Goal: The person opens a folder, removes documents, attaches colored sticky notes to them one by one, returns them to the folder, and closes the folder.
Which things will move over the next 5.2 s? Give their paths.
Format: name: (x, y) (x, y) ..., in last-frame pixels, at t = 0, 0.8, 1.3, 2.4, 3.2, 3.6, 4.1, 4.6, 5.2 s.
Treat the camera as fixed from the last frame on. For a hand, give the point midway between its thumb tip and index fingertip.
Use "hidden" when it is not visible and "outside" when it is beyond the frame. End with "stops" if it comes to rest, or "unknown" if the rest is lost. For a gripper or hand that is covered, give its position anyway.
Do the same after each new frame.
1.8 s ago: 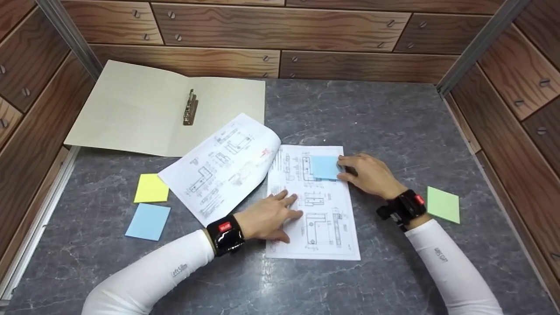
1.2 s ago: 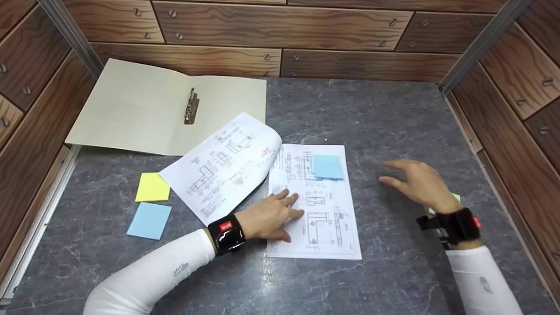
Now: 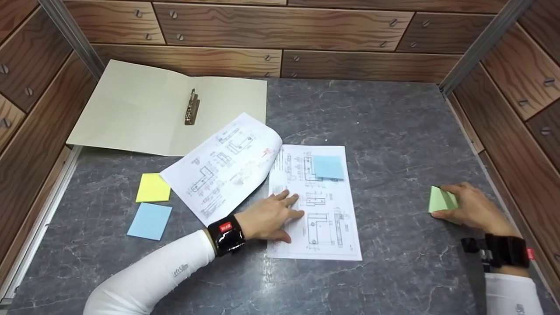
green sticky note pad: (443, 202) (443, 202) (433, 195) (345, 192) (312, 191) (307, 191) (306, 194) (303, 194) (300, 192)
right hand: (438, 203) (440, 198) (439, 187) (351, 183) (317, 182) (313, 182) (312, 185) (315, 183) (306, 199)

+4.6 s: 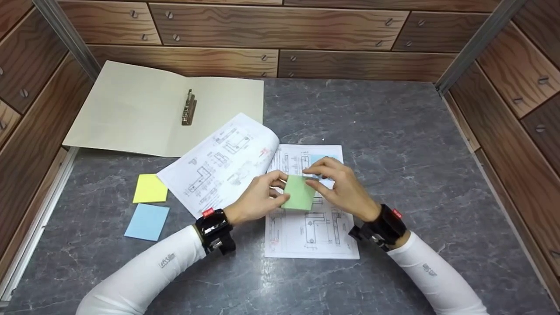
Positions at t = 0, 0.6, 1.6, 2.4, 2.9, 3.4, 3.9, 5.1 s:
right hand: (312, 183) (303, 198) (302, 200) (303, 199) (306, 196) (313, 194) (320, 191) (314, 194)

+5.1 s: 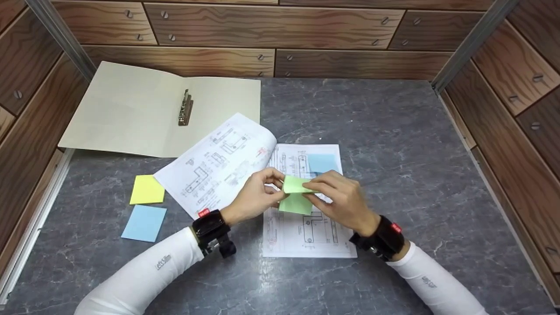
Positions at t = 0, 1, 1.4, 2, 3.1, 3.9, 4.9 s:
green sticky note pad: (295, 202) (292, 201) (291, 201) (289, 200) (286, 199) (265, 203) (177, 185)
single green sticky note: (297, 185) (296, 183) (299, 187) (306, 189) (313, 183) (320, 178) (327, 181)
left hand: (297, 192) (293, 193) (292, 194) (290, 195) (285, 195) (264, 199) (177, 181)
right hand: (311, 194) (308, 189) (310, 189) (315, 186) (328, 181) (334, 178) (339, 183)

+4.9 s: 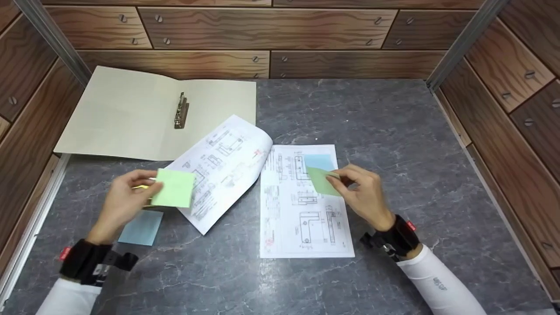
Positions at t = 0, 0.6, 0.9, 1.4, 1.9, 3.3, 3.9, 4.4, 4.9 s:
green sticky note pad: (173, 188) (118, 183) (103, 190) (102, 196) stops
left hand: (173, 184) (119, 181) (104, 186) (104, 192) (105, 193) (275, 214) (292, 223) unknown
right hand: (335, 183) (335, 184) (335, 184) (335, 185) (335, 185) (331, 192) (329, 194) stops

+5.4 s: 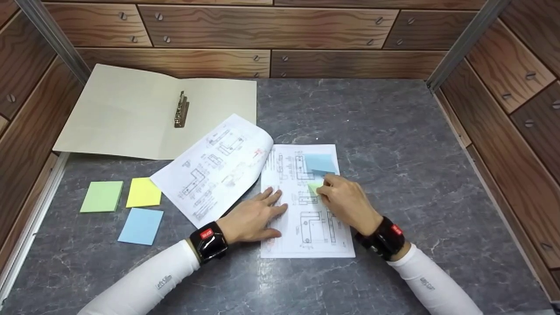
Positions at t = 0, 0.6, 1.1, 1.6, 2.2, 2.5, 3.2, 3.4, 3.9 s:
right hand: (326, 195) (325, 199) (322, 204) (321, 207) (318, 210) (318, 210) (316, 205) (316, 204) (321, 205)

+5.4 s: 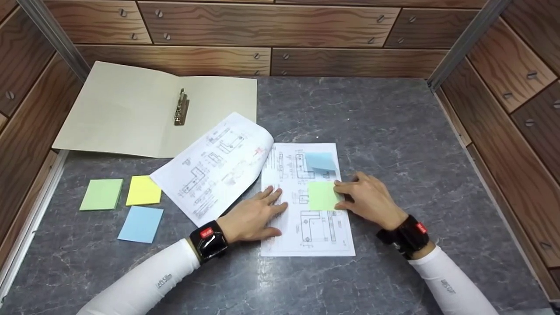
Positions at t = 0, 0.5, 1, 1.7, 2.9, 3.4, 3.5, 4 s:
single green sticky note: (323, 196) (323, 196) (324, 196) (324, 196) (323, 196) (321, 194) (320, 193) (309, 185)
right hand: (342, 205) (345, 207) (344, 195) (349, 197) (340, 200) (343, 190) (342, 189) (329, 180)

